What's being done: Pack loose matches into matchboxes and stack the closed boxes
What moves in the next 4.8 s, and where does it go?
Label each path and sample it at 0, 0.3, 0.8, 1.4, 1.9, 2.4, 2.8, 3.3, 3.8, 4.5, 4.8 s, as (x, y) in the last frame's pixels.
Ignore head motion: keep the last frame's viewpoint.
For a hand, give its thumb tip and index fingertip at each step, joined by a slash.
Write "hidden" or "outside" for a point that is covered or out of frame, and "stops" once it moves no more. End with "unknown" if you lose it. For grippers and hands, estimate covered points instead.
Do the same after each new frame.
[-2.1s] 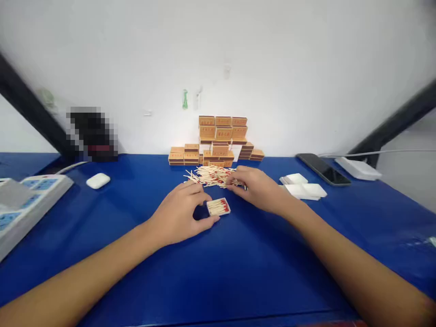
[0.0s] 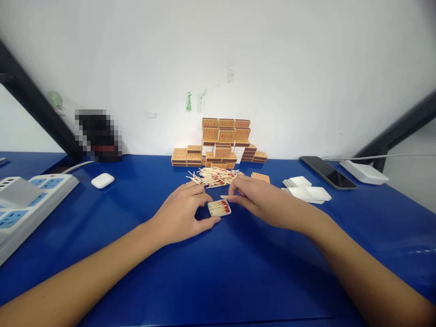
few red-tipped matches: (224, 197) (216, 209) (217, 210) hidden hidden hidden hidden hidden hidden hidden hidden
right hand: (229, 196)/(235, 203) (219, 209)/(223, 213) (226, 204)/(224, 212) (226, 205)/(228, 211) (233, 199)/(238, 202) (231, 205)/(235, 209) (228, 204)/(231, 207) (218, 210)/(220, 215) (222, 211)/(222, 217) (222, 205)/(223, 208) (224, 205)/(226, 210)

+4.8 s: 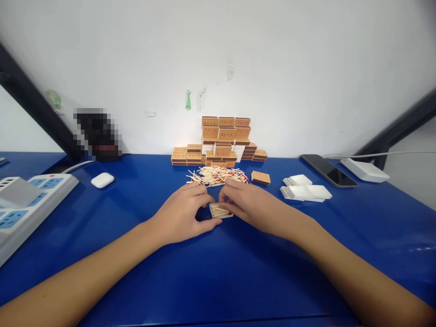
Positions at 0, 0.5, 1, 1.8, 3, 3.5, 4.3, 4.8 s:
red-tipped match: hidden hidden hidden hidden hidden hidden (253, 189) (241, 191)
right hand: (224, 203)/(226, 208) (229, 208)/(233, 213) (228, 195)/(230, 201) (227, 211)/(225, 214) (229, 208)/(222, 199) (229, 213)/(224, 201) (253, 189)/(253, 189) (247, 187)/(249, 192)

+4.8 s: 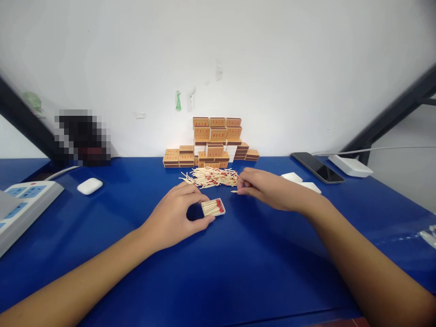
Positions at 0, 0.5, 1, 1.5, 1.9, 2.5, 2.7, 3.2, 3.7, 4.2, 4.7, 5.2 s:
red-tipped match: (234, 192) (212, 208) hidden hidden hidden hidden hidden hidden hidden hidden hidden hidden
right hand: (240, 188)/(242, 193) (217, 204)/(217, 207) (221, 206)/(223, 209) (217, 205)/(217, 209) (214, 206)/(219, 211) (222, 192)/(223, 198) (232, 182)/(232, 187) (224, 205)/(219, 210) (221, 212)/(220, 214) (219, 207)/(220, 212) (218, 211)/(224, 215) (219, 201)/(220, 208)

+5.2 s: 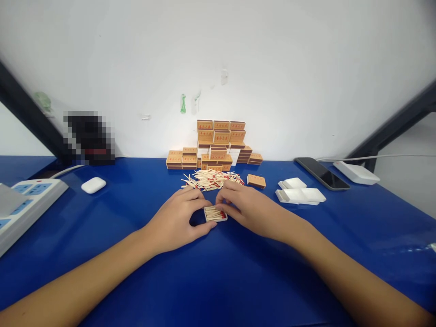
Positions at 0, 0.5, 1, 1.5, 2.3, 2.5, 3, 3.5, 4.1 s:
white matchbox tray with matches: (215, 213) (214, 214) (214, 213) (215, 213) (213, 210) (213, 210) (216, 212) (228, 186) (227, 188)
orange matchbox sleeve: (256, 182) (256, 182) (256, 182) (256, 182) (256, 180) (254, 178) (212, 195) (202, 185) (205, 188)
left hand: (215, 222)/(218, 210) (215, 222)/(216, 209) (215, 222)/(216, 210) (215, 223)/(217, 209) (213, 218)/(215, 207) (213, 218)/(215, 203) (210, 205)/(210, 190) (200, 194)/(197, 176) (202, 197)/(201, 177)
right hand: (220, 205)/(222, 212) (223, 208)/(220, 214) (221, 211)/(221, 214) (222, 211)/(219, 213) (258, 186)/(258, 178) (257, 184)/(259, 180) (221, 209)/(215, 191) (235, 196)/(232, 185) (234, 195)/(228, 182)

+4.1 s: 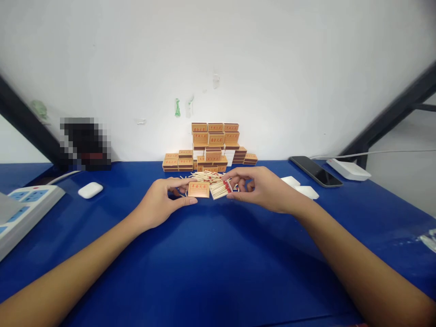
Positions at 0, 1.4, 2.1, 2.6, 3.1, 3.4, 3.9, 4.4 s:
white matchbox tray with matches: (221, 189) (214, 182) (215, 179) (215, 179) hidden hidden hidden hidden
orange matchbox sleeve: (199, 190) (195, 181) (196, 181) (196, 180) (191, 175) (194, 178) (161, 151) (166, 154)
left hand: (198, 199)/(197, 179) (193, 182)/(193, 171) (194, 184)/(192, 172) (194, 185)/(191, 167) (194, 183)/(189, 166) (196, 186)/(191, 166) (162, 155)/(160, 145) (166, 157)/(163, 152)
right hand: (229, 196)/(222, 183) (218, 188)/(219, 178) (218, 187)/(220, 177) (218, 187)/(219, 177) (209, 190)/(211, 163) (201, 204)/(200, 169) (220, 185)/(213, 164) (234, 174)/(225, 175)

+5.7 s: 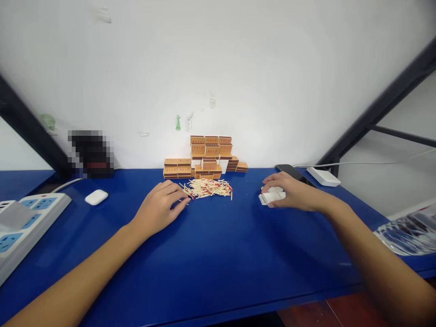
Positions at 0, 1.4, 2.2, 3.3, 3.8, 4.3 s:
white matchbox tray: (272, 197) (201, 215) (201, 214) (205, 218) stops
small bunch of red-tipped matches: hidden (200, 189) (203, 188) (203, 219) stops
left hand: (189, 199)/(189, 200) (203, 228)/(197, 214) (201, 225)/(198, 212) (206, 229)/(201, 216) (207, 229)/(200, 216) (197, 220)/(195, 216)
right hand: (270, 205)/(265, 196) (202, 197)/(198, 190) (209, 191)/(212, 196) (212, 215)/(211, 217) (214, 218)/(212, 222) (209, 215)/(207, 215)

